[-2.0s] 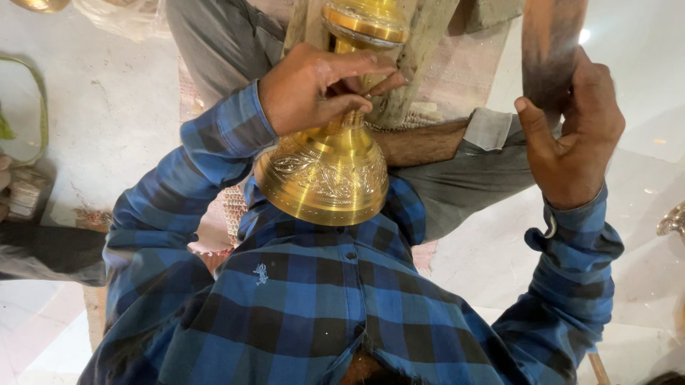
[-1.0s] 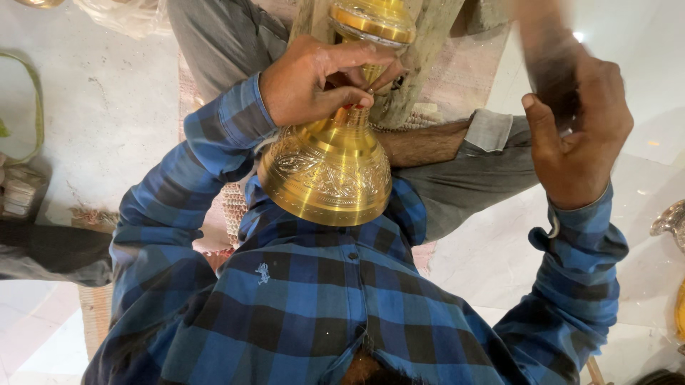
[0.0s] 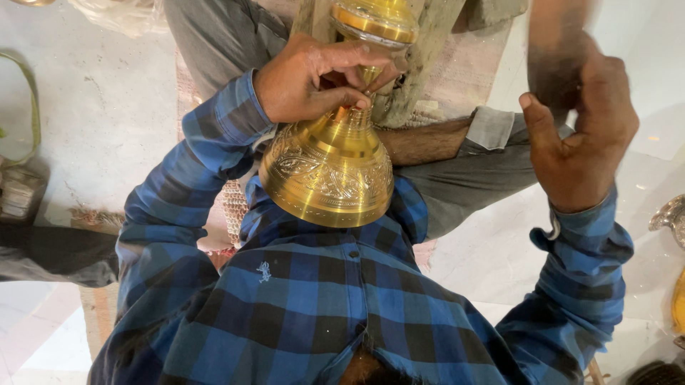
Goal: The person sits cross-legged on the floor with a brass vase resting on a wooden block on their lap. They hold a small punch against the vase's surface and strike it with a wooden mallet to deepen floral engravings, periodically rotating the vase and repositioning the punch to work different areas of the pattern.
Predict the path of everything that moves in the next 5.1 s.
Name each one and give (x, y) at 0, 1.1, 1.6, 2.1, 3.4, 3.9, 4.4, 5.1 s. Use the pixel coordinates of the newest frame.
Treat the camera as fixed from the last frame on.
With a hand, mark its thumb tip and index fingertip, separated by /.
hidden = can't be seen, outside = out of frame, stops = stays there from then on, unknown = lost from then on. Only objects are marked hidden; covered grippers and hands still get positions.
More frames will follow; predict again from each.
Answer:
small metal punch: (377, 83) (373, 84) (369, 84) (363, 84) (359, 85) (262, 70) (247, 91) (338, 81)
flat wooden mallet: (557, 56) (536, 57) (537, 56) (541, 59) (520, 57) (441, 138) (413, 140) (519, 107)
left hand: (363, 101)/(389, 56) (361, 98)/(387, 58) (357, 100)/(383, 60) (347, 96)/(373, 57) (350, 99)/(373, 58) (283, 76)/(257, 31) (261, 106)/(242, 66) (351, 91)/(338, 48)
right hand: (533, 97)/(553, 58) (543, 105)/(554, 60) (543, 108)/(561, 63) (534, 112)/(555, 60) (529, 102)/(553, 58) (407, 173)/(414, 160) (405, 175)/(396, 150) (476, 156)/(509, 115)

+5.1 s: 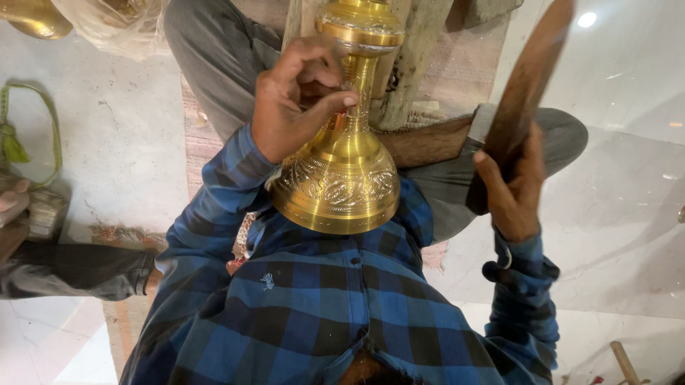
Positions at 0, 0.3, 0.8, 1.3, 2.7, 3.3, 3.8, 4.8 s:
small metal punch: (334, 88) (352, 72) (366, 73) (360, 71) (340, 79) (343, 88) (345, 93) (344, 79)
flat wooden mallet: (521, 102) (485, 89) (527, 56) (496, 46) (446, 33) (469, 29) (450, 51) (481, 36)
left hand: (348, 97)/(332, 56) (356, 93)/(354, 38) (359, 94)/(370, 46) (362, 93)/(361, 44) (354, 97)/(332, 52) (355, 103)/(339, 72) (355, 103)/(338, 75) (357, 104)/(338, 64)
right hand: (480, 154)/(511, 110) (490, 133)/(512, 90) (551, 103)/(569, 43) (582, 96)/(550, 49) (539, 55)/(508, 12) (547, 67)/(508, 19) (549, 64)/(498, 26) (559, 61)/(511, 12)

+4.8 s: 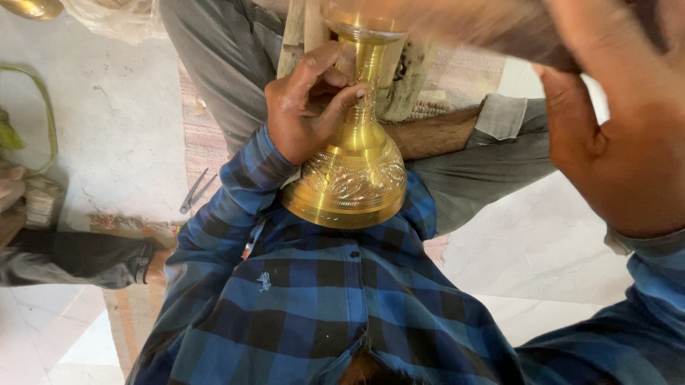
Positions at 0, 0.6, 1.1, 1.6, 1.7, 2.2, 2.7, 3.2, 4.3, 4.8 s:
small metal punch: (349, 66) (353, 69) (367, 72) (369, 70) (369, 70) (379, 74) (370, 75) (377, 65) (383, 69) (384, 69)
flat wooden mallet: (498, 24) (466, 27) (504, 25) (490, 26) (549, 29) (517, 30) (477, 43) (542, 35) (518, 38) (548, 43)
left hand: (361, 94)/(342, 51) (362, 89)/(350, 39) (366, 86)/(369, 38) (363, 92)/(376, 43) (363, 89)/(370, 43) (368, 95)/(385, 46) (367, 96)/(376, 48) (371, 89)/(379, 37) (375, 95)/(392, 38) (377, 93)/(394, 39)
right hand: (580, 52)/outside (582, 56)/outside (559, 76)/(549, 24) (566, 71)/(554, 14) (556, 76)/(556, 16) (570, 76)/(547, 34) (513, 92)/(526, 44) (527, 69)/(548, 6) (545, 78)/(568, 28) (546, 72)/(571, 36)

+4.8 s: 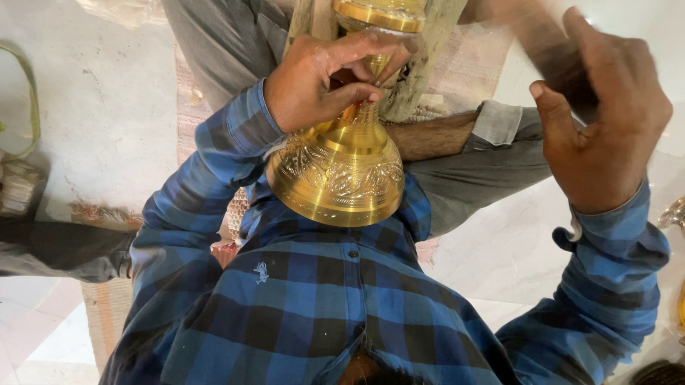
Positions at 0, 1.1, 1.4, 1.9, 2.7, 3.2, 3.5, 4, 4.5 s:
small metal punch: (387, 70) (388, 73) (386, 74) (378, 78) (374, 78) (369, 78) stops
flat wooden mallet: (548, 53) (502, 60) (560, 54) (563, 53) (514, 60) (496, 52) (529, 49) (563, 59) (547, 62)
left hand: (379, 93)/(400, 40) (376, 95)/(400, 40) (372, 99)/(393, 46) (366, 98)/(389, 51) (356, 97)/(381, 58) (352, 96)/(378, 55) (351, 95)/(379, 53) (345, 94)/(371, 62) (354, 98)/(378, 59)
right hand: (544, 82)/(570, 48) (551, 98)/(559, 48) (544, 89)/(566, 39) (539, 93)/(571, 35) (545, 85)/(549, 43) (543, 90)/(552, 42) (538, 88)/(556, 41) (530, 96)/(564, 47) (519, 105)/(549, 49)

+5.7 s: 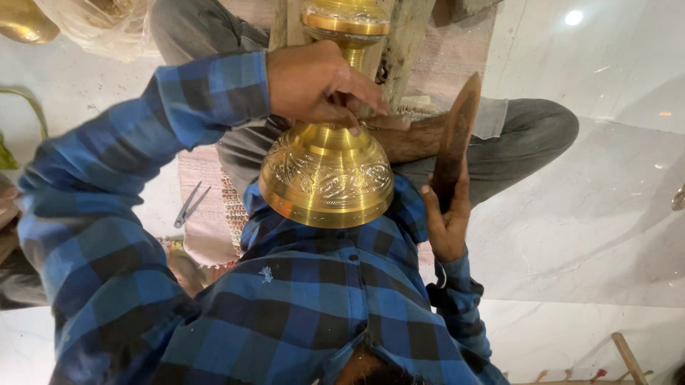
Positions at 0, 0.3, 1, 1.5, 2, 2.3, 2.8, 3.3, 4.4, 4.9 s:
small metal punch: (385, 123) (389, 124) (391, 125) (391, 126) (393, 126) (394, 126) (395, 126) (394, 127) (399, 119) (397, 123)
flat wooden mallet: (455, 144) (483, 150) (461, 150) (461, 154) (475, 159) (543, 157) (493, 156) (451, 159) (478, 156) (455, 147)
left hand: (353, 127)/(382, 110) (359, 129)/(396, 114) (364, 132)/(404, 117) (363, 136)/(404, 119) (363, 142)/(406, 125) (366, 137)/(409, 125) (366, 136)/(408, 126) (360, 134)/(402, 126) (371, 134)/(410, 105) (367, 134)/(397, 113)
right hand: (427, 186)/(457, 150) (444, 193)/(476, 158) (469, 186)/(495, 149) (472, 186)/(504, 152) (469, 186)/(495, 157) (468, 184)/(499, 158) (465, 186)/(503, 159) (457, 188)/(478, 153) (461, 185)/(500, 153) (456, 184)/(483, 154)

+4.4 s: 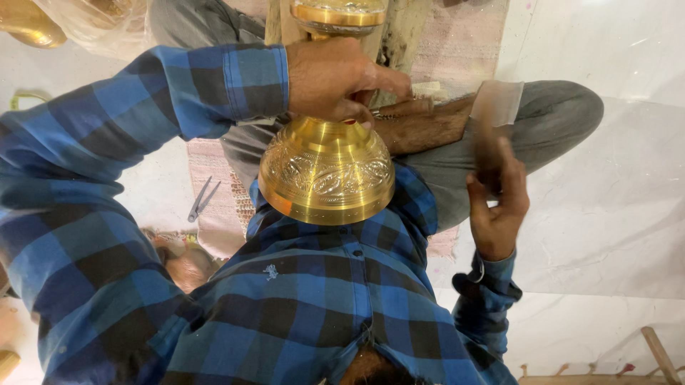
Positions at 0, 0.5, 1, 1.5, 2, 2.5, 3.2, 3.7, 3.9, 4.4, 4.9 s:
small metal punch: (402, 109) (401, 113) (402, 115) (408, 114) (407, 113) (405, 116) (407, 119) (408, 120) (409, 120) (408, 120) (387, 62)
flat wooden mallet: (489, 144) (464, 136) (501, 150) (413, 162) (501, 147) (497, 150) (510, 161) (485, 154) (505, 160) (447, 160) (444, 149)
left hand: (374, 126)/(413, 94) (370, 126)/(400, 103) (368, 127)/(414, 104) (376, 126)/(414, 101) (374, 126)/(412, 98) (371, 128)/(413, 101) (375, 131)/(420, 107) (375, 127)/(420, 104) (375, 127)/(424, 107) (376, 129)/(421, 108) (388, 81)/(421, 29)
right hand: (471, 176)/(513, 141) (466, 175)/(494, 143) (466, 180)/(501, 151) (428, 198)/(436, 163) (455, 193)/(487, 161) (448, 194)/(479, 163) (445, 193)/(480, 168) (441, 195)/(479, 168) (444, 192)/(480, 169) (437, 195)/(474, 171) (416, 198)/(437, 168)

